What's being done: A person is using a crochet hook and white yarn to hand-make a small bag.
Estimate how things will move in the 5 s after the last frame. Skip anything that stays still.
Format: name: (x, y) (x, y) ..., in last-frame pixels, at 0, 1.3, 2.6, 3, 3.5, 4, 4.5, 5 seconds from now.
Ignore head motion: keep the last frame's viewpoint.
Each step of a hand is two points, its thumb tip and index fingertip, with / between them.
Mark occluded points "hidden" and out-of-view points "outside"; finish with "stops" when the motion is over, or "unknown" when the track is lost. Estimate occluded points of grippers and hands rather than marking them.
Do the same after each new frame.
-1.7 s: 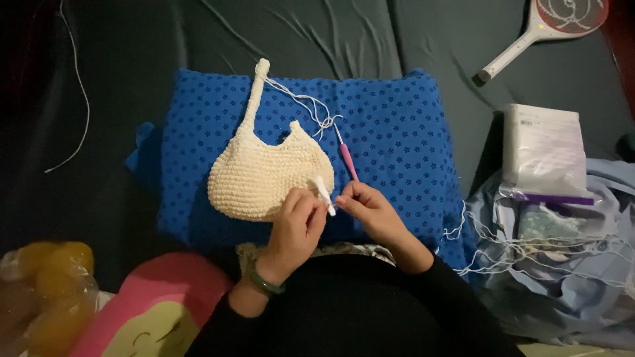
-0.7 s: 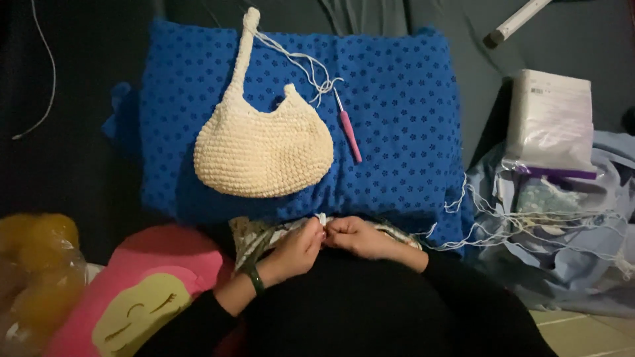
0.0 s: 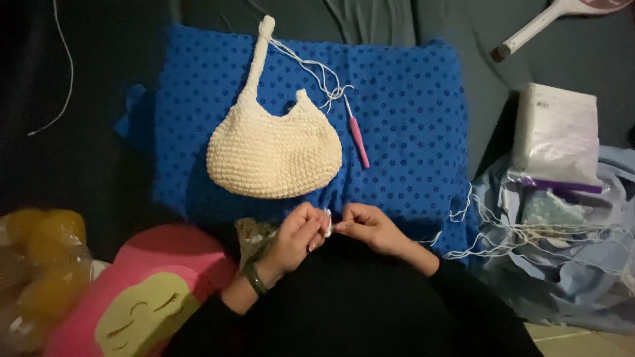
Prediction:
small white crocheted strip with yarn tail: (326, 223) (333, 220) (326, 197) (335, 204) (334, 191) stops
left hand: (317, 218)/(317, 225) (324, 200)/(325, 212) (326, 203)/(314, 183) (331, 207)/(336, 203) (336, 199)/(337, 181) (333, 199)/(338, 192) (336, 201)/(333, 203) (336, 203)/(327, 200)
right hand: (340, 227)/(348, 232) (341, 210)/(363, 223) (380, 184)/(366, 180) (391, 172)/(378, 163) (358, 208)/(350, 200) (369, 196)/(364, 191) (365, 199)/(358, 197) (360, 215)/(355, 212)

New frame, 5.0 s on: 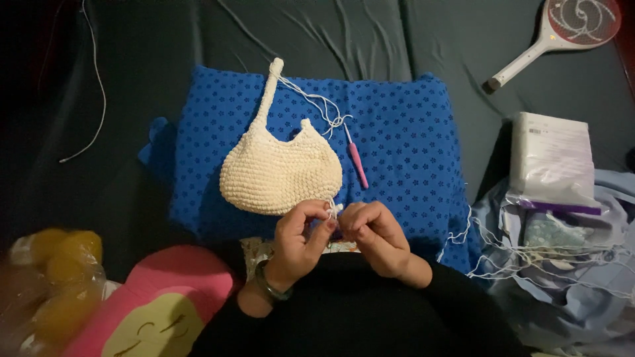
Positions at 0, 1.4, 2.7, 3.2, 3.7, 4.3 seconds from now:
small white crocheted strip with yarn tail: (334, 210) (336, 216) (323, 205) (325, 207) (327, 208) (338, 211)
thin metal yarn needle: hidden (321, 289) (326, 215) (327, 217) hidden hidden
left hand: (336, 221)/(328, 218) (331, 223)/(331, 231) (312, 206)/(317, 210) (319, 209)/(322, 218) (317, 207)/(324, 217) (332, 213)/(333, 219)
right hand: (358, 231)/(353, 229) (338, 280)/(328, 279) (333, 229)/(335, 223) (329, 228)/(329, 223) (327, 226)/(328, 220) (327, 223)/(328, 192)

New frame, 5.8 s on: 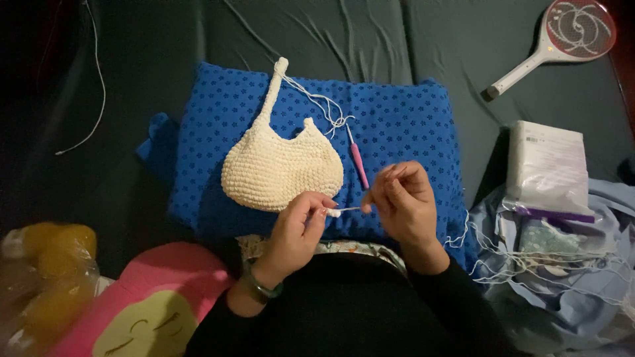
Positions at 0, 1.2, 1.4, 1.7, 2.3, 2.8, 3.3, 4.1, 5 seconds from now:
small white crocheted strip with yarn tail: (332, 212) (327, 197) (325, 197) (328, 197) (324, 197) (324, 204) (323, 208) (331, 213) (335, 219)
thin metal yarn needle: hidden (335, 206) (333, 203) hidden hidden hidden hidden hidden (344, 193)
left hand: (326, 210)/(326, 219) (326, 204)/(327, 185) (326, 203)/(326, 185) (320, 205)/(329, 185) (321, 199)/(329, 186) (326, 202)/(330, 196) (324, 204)/(326, 204) (332, 210)/(332, 211) (338, 213)/(339, 212)
right hand: (393, 180)/(396, 174) (351, 217)/(350, 219) (336, 217)/(334, 211) (333, 217)/(330, 207) (338, 212)/(335, 200) (334, 221)/(332, 208) (333, 225)/(328, 213) (331, 221)/(336, 222) (353, 175)/(350, 178)

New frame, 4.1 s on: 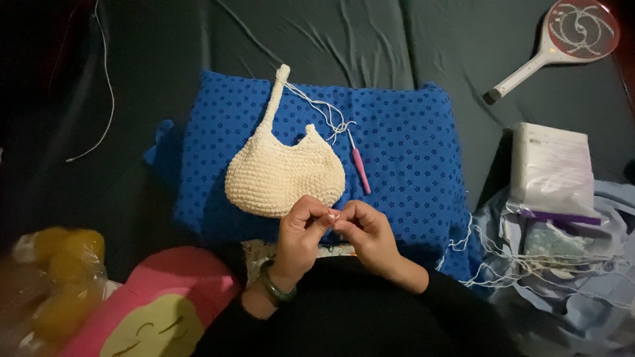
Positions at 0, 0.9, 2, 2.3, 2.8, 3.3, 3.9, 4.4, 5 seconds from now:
small white crocheted strip with yarn tail: (332, 217) (336, 223) (324, 248) (324, 248) (321, 207) (321, 236) (322, 236) (320, 230) (317, 223)
thin metal yarn needle: hidden (345, 198) hidden hidden hidden hidden hidden hidden (387, 164)
left hand: (333, 214)/(333, 216) (339, 218)/(340, 217) (345, 226)/(345, 226) (346, 221)/(345, 225) (324, 203)/(317, 189) (338, 206)/(340, 200) (336, 206)/(334, 216) (331, 204)/(336, 209) (298, 192)/(317, 184)
right hand: (333, 225)/(337, 227) (353, 180)/(351, 183) (376, 162)/(371, 166) (379, 168)/(372, 173) (360, 167)/(356, 174) (338, 191)/(337, 195) (349, 186)/(347, 190) (338, 204)/(340, 205) (384, 170)/(388, 165)

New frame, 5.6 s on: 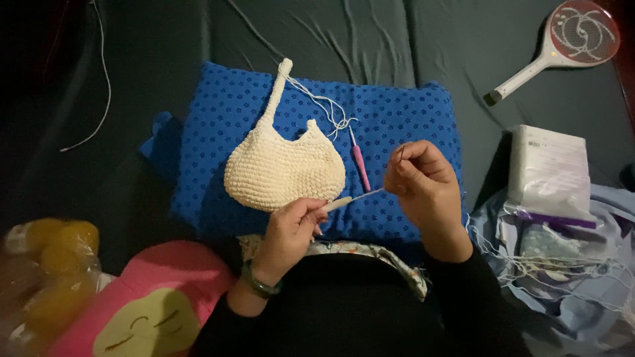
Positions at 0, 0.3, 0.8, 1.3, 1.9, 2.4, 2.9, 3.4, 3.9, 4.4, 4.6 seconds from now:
cream crocheted bag: (284, 170) (284, 170) (292, 174) (337, 195) (345, 204) (335, 203) (321, 201) stops
small white crocheted strip with yarn tail: (335, 205) (406, 197) (424, 164) (392, 183) (394, 177) (400, 180) hidden hidden hidden hidden hidden
thin metal yarn needle: (401, 155) (398, 157) (392, 161) (385, 165) (377, 146) hidden hidden hidden (401, 125) (401, 121) (397, 125)
left hand: (328, 211)/(330, 204) (295, 127)/(290, 125) (308, 81)/(303, 69) (320, 139)/(348, 138) (343, 133)/(347, 140) (362, 150)/(362, 138) (357, 124)/(360, 117) (354, 121)/(362, 109) (352, 117)/(360, 98) (353, 121)/(359, 103) (357, 120)/(361, 103)
right hand: (398, 160)/(400, 157) (438, 166)/(434, 159) (421, 146)/(417, 143) (418, 156)/(397, 156) (411, 144)/(385, 144) (407, 138)/(387, 145) (419, 96)/(398, 111) (440, 97)/(416, 117) (441, 106)/(416, 123) (441, 104)/(414, 122) (426, 108)/(405, 125)

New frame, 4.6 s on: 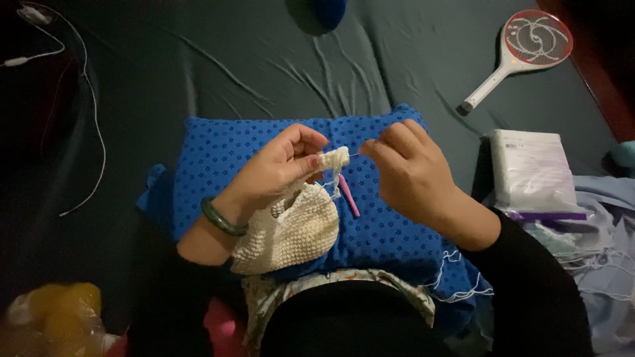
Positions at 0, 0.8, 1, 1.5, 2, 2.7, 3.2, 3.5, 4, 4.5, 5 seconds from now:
small white crocheted strip with yarn tail: hidden (358, 174) (370, 178) (364, 185) (342, 187) (310, 190) (310, 194) (310, 196) (314, 198) hidden hidden
left hand: (322, 155)/(325, 140) (324, 168)/(325, 163) (324, 169)/(327, 165) (326, 170)/(328, 162) (320, 156)/(320, 151) (307, 170)/(292, 176) (311, 187)/(310, 168) (291, 177)/(302, 167) (285, 171)/(298, 169) (304, 177)/(303, 166) (295, 171)/(292, 162)
right hand: (377, 137)/(362, 154) (352, 150)/(358, 161) (352, 152)/(354, 160) (354, 157)/(350, 154) (353, 152)/(354, 125) (315, 171)/(314, 168) (319, 195)/(321, 200) (320, 197)/(319, 211) (321, 199)/(317, 219) (316, 202)/(319, 219) (288, 197)/(301, 176)

